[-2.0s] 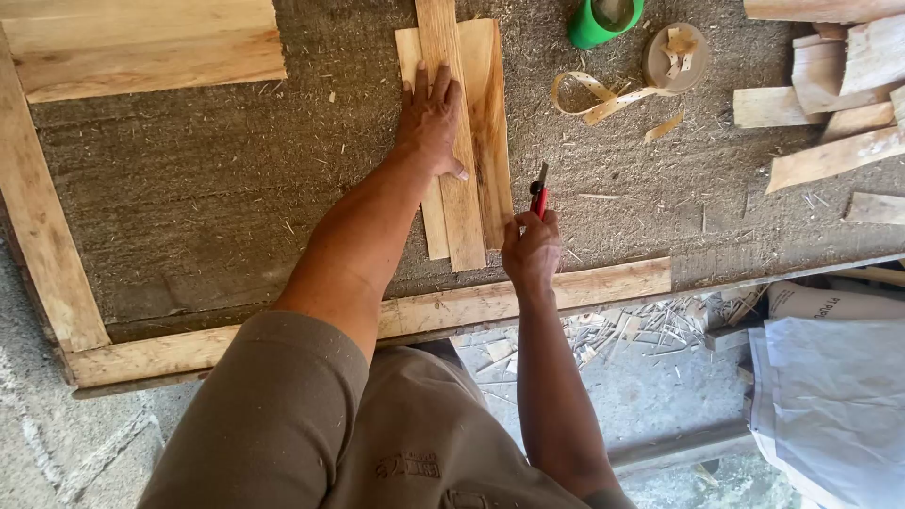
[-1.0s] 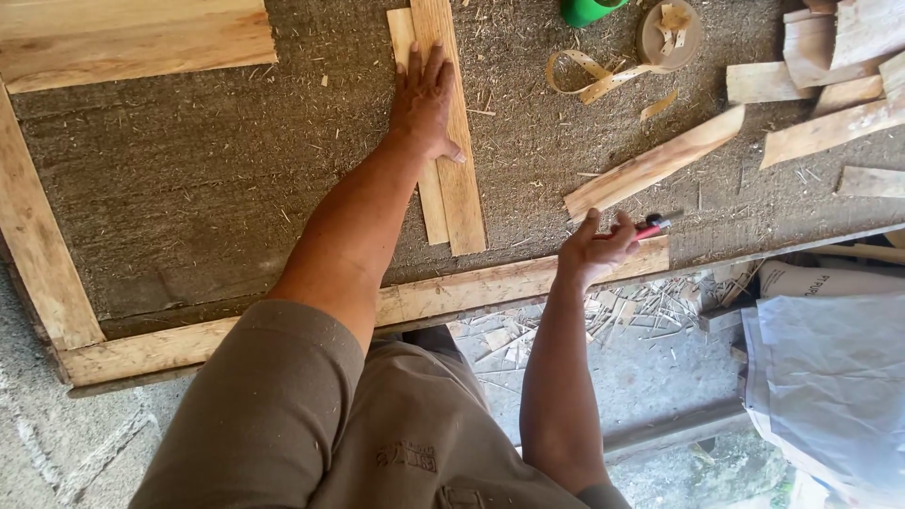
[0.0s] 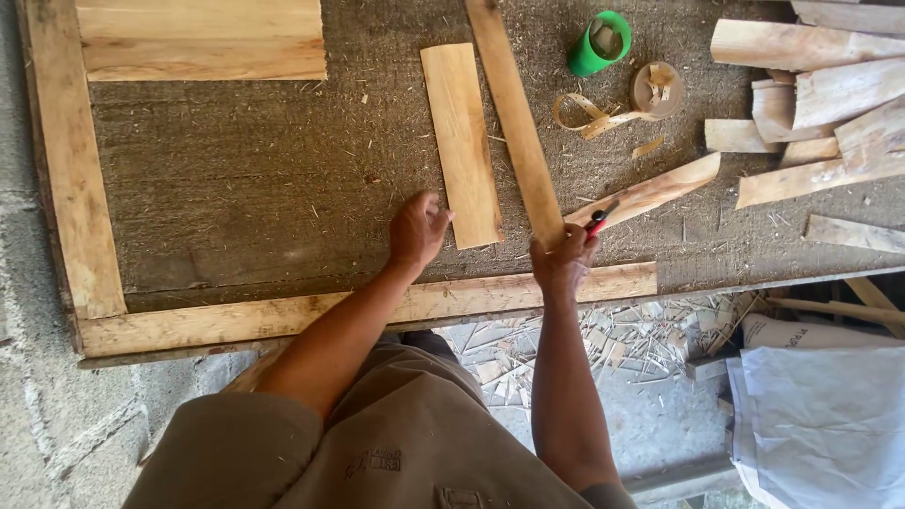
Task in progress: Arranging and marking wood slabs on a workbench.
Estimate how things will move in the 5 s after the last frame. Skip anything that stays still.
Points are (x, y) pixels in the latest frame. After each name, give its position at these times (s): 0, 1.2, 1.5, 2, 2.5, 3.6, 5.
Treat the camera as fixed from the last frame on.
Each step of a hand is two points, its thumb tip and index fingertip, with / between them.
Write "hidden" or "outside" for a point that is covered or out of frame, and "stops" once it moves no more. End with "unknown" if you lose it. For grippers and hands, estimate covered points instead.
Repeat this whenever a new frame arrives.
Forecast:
red utility knife: (595, 223) (573, 234) stops
long straight wood strip: (515, 116) (541, 119) stops
pale rectangular wood slab: (461, 146) (426, 145) (341, 147) (269, 160) (207, 111) (237, 120) (293, 200)
left hand: (451, 211)/(436, 200) (413, 230)/(410, 229) (300, 199)/(306, 197) (177, 176)/(171, 163) (102, 148)/(88, 134) (157, 154)/(164, 155) (307, 187)/(308, 178)
right hand: (537, 246)/(573, 226) (476, 238)/(479, 229) (457, 191)/(461, 180) (397, 125)/(397, 125) (357, 117)/(358, 119) (391, 139)/(388, 139) (283, 90)/(285, 89)

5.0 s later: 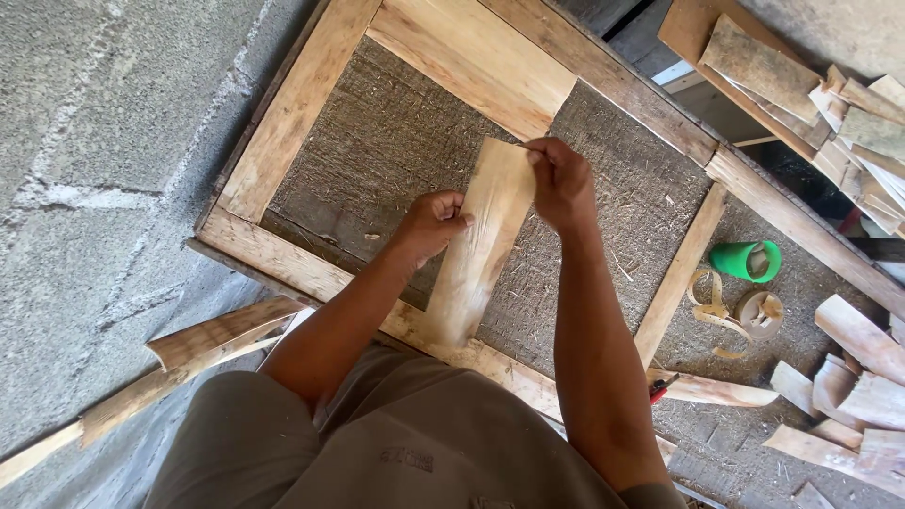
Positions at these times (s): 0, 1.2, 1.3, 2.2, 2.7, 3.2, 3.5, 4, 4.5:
pale rectangular wood slab: (482, 240) (490, 158) (498, 159) (514, 164) (513, 163) (512, 161) (511, 160) (514, 158) (508, 150)
left hand: (471, 220)/(475, 212) (398, 136)/(395, 123) (419, 139)/(416, 115) (444, 152)/(436, 112) (442, 148)/(436, 110) (443, 145)/(437, 108) (445, 144)/(436, 104) (488, 153)/(480, 103) (491, 145)/(482, 100)
right hand: (533, 152)/(530, 150) (575, 209)/(572, 207) (579, 210)/(577, 209) (590, 212)/(591, 212) (588, 213)/(592, 210) (590, 212)/(598, 208) (593, 216)/(603, 212) (566, 192)/(591, 177) (548, 184)/(579, 166)

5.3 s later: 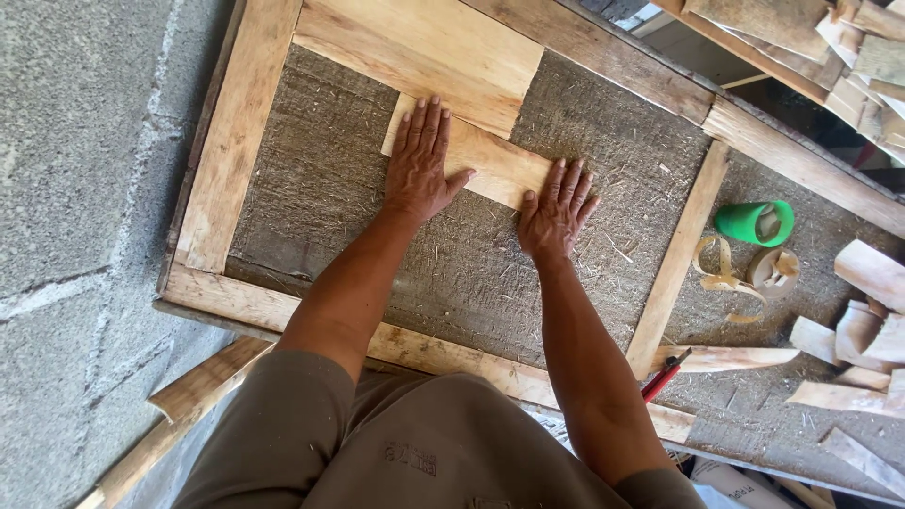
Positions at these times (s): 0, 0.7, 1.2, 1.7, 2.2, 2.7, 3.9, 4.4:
long straight wood strip: (676, 259) (676, 259) (679, 238) (779, 338) (789, 415) (777, 406) stops
wide pale wood slab: (889, 341) (889, 341) (889, 341) (889, 341) (889, 341) (889, 341) (877, 335) (803, 260)
left hand: (475, 171)/(443, 106) (479, 166)/(449, 102) (486, 161)/(445, 99) (538, 284)/(530, 247) (621, 360)/(632, 325) (620, 351)/(648, 309) (621, 356)/(646, 311) (629, 334)/(633, 304)
right hand: (531, 186)/(563, 157) (619, 317)/(665, 310) (633, 333)/(672, 326) (708, 373)/(737, 378) (762, 393)/(747, 402) (856, 361)/(855, 354) (819, 352)/(818, 349) (761, 384)/(769, 368)

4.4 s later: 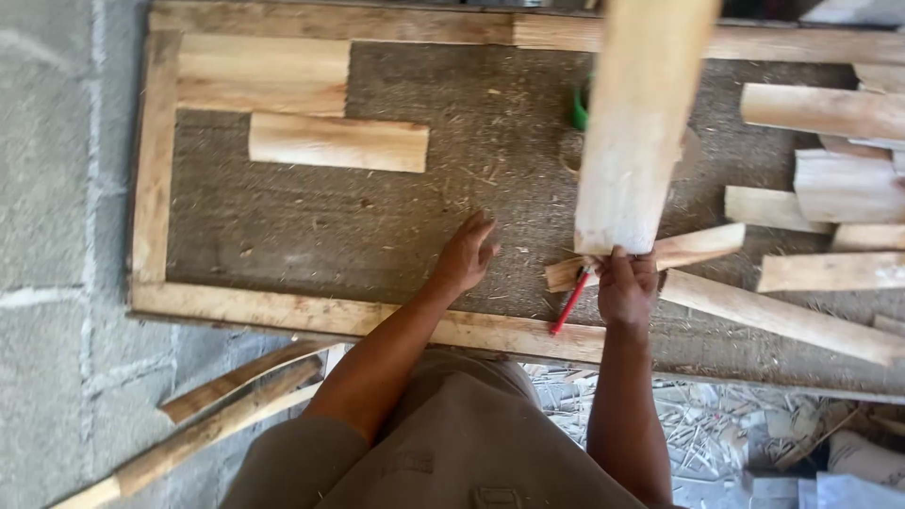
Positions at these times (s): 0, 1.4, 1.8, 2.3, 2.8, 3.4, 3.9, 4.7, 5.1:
wide pale wood slab: (641, 113) (262, 219) (244, 198) (247, 194) (244, 192) (245, 190) (247, 194) (239, 192) (238, 191)
left hand: (496, 250)/(492, 220) (163, 230)/(159, 225) (147, 206)/(144, 198) (152, 201)/(150, 192) (155, 197)/(151, 189) (164, 201)/(150, 204) (169, 201)/(155, 207) (155, 202)/(144, 206) (155, 201)/(144, 203)
right hand: (622, 250)/(630, 230) (358, 213)/(362, 211) (338, 197)/(344, 196) (340, 193)/(346, 190) stops

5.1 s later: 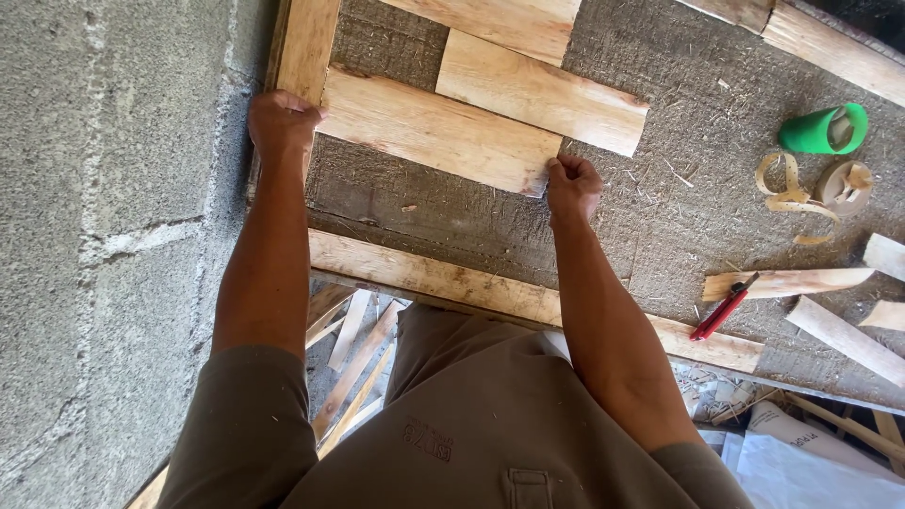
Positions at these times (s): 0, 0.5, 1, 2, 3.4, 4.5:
left hand: (326, 112)/(314, 112) (317, 88)/(311, 100) (431, 106)/(434, 83) (432, 109)/(434, 83) (337, 148)/(312, 117) (339, 145)/(302, 112)
right hand: (551, 162)/(557, 162) (611, 173)/(614, 174) (627, 167)/(635, 159) (623, 162)/(623, 156) (523, 211)/(547, 182) (531, 217)/(567, 182)

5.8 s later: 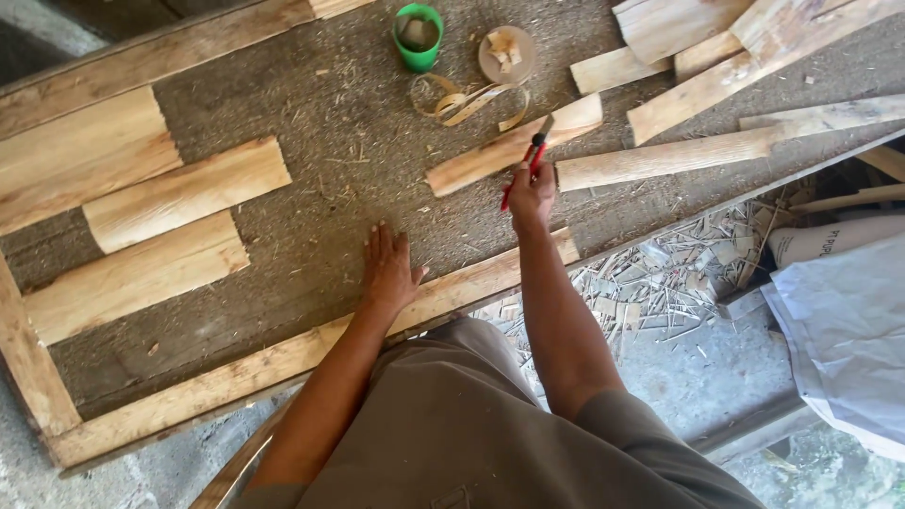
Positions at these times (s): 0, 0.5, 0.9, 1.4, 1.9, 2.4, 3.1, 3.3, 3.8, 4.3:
red utility knife: (529, 160) (497, 178) stops
dark-stained wood slab: (778, 20) (778, 20) (778, 20) (782, 17) (738, 13) (485, 99) (283, 305) (226, 332) (175, 334) (171, 335)
left hand: (426, 266)/(403, 229) (439, 255)/(425, 210) (445, 262)/(426, 214) (451, 262)/(433, 210) (453, 261)/(434, 211) (384, 187)/(372, 173) (219, 321)/(197, 310) (174, 353)/(143, 345) (127, 381)/(119, 377) (92, 429)/(83, 426)
right hand: (523, 163)/(525, 163) (523, 155)/(524, 148) (727, 63)/(739, 73) (768, 60)/(755, 59) (713, 92)/(729, 96) (575, 137)/(586, 119) (374, 242)/(364, 222) (323, 260)/(315, 239) (290, 271)/(289, 261) (265, 286)/(263, 277)

